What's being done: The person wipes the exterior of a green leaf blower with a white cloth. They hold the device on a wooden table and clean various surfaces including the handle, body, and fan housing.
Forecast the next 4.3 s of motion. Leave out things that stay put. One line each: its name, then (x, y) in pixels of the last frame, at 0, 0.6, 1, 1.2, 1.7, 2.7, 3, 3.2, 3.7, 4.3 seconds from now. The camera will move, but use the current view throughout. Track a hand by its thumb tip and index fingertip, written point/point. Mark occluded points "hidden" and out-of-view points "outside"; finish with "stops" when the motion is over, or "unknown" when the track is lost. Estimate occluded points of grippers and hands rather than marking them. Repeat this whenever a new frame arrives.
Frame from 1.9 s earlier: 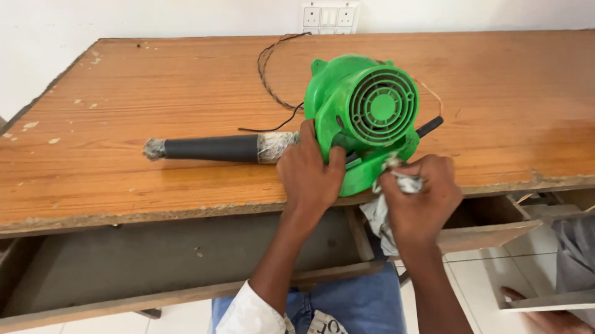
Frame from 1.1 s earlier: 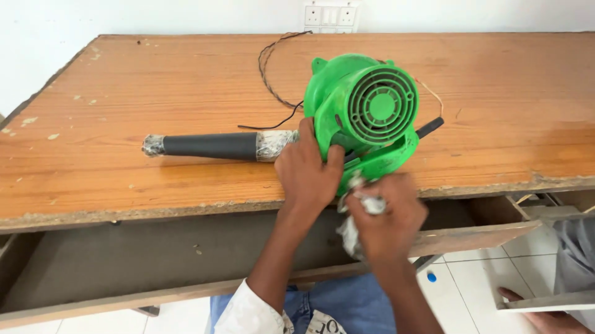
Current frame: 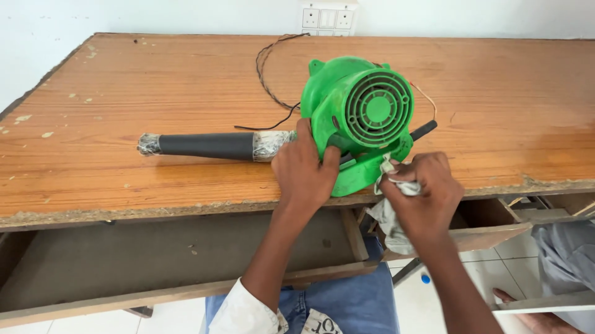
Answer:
green leaf blower: (348, 121) (346, 119) (345, 119) (342, 118) (343, 121) (336, 121) (338, 122) (331, 131) (334, 128) (324, 131)
white cloth: (392, 204) (394, 199) (398, 200) (410, 189) (396, 199) (454, 166) (382, 100) (377, 135) (393, 132) (362, 113)
left hand: (331, 147)/(309, 124) (330, 144)/(310, 123) (331, 146)/(306, 121) (332, 146)/(304, 119) (330, 146)/(307, 123) (290, 120)/(289, 106) (260, 80)/(267, 55) (331, 75)/(324, 69) (328, 70)/(316, 73) (323, 81)/(317, 79)
right hand: (389, 172)/(404, 172) (389, 170)/(401, 170) (394, 165)/(409, 162) (403, 149)/(420, 151) (383, 174)/(398, 171) (477, 120)/(506, 128) (352, 54)/(367, 35) (341, 83)/(352, 68) (365, 95)/(372, 76) (351, 119)/(346, 90)

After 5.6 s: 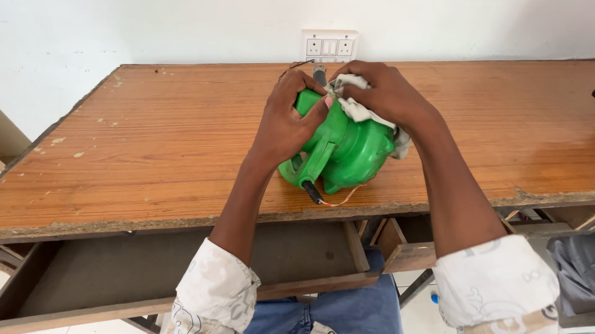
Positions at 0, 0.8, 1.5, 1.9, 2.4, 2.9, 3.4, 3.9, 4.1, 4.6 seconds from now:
green leaf blower: (339, 139) (337, 136) (332, 142) (317, 145) (318, 149) (311, 143) (312, 138) (321, 141) stops
white cloth: (363, 107) (347, 100) (357, 122) (348, 120) (339, 123) (371, 147) (365, 135) (366, 132) (374, 163) (382, 173)
left hand: (329, 101)/(318, 95) (323, 90)/(316, 91) (321, 100)/(314, 95) (305, 105)/(301, 101) (302, 119)/(300, 108) (284, 140)/(276, 116) (271, 141)/(265, 117) (294, 147)/(272, 120) (290, 145)/(274, 120) (288, 140)/(274, 116)
right hand: (342, 93)/(337, 79) (326, 87)/(325, 75) (335, 99)/(333, 87) (319, 100)/(323, 86) (312, 101)/(316, 93) (313, 156)/(307, 125) (284, 144)/(279, 116) (367, 88)/(363, 70) (372, 131)/(378, 120) (379, 139)/(381, 124)

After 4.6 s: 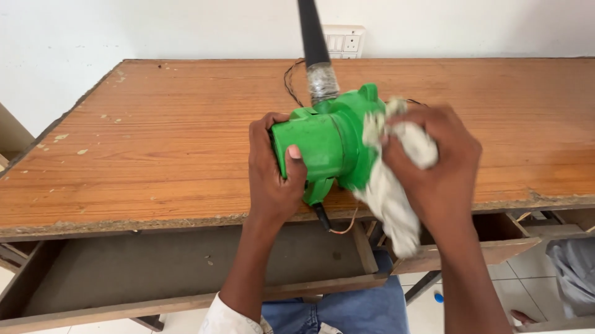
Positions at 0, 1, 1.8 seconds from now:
white cloth: (392, 174) (396, 211) (389, 169)
left hand: (296, 141)/(282, 116) (349, 85)/(332, 94) (350, 89)/(349, 85)
right hand: (389, 140)/(392, 125) (378, 187)/(376, 166) (378, 127)/(389, 122)

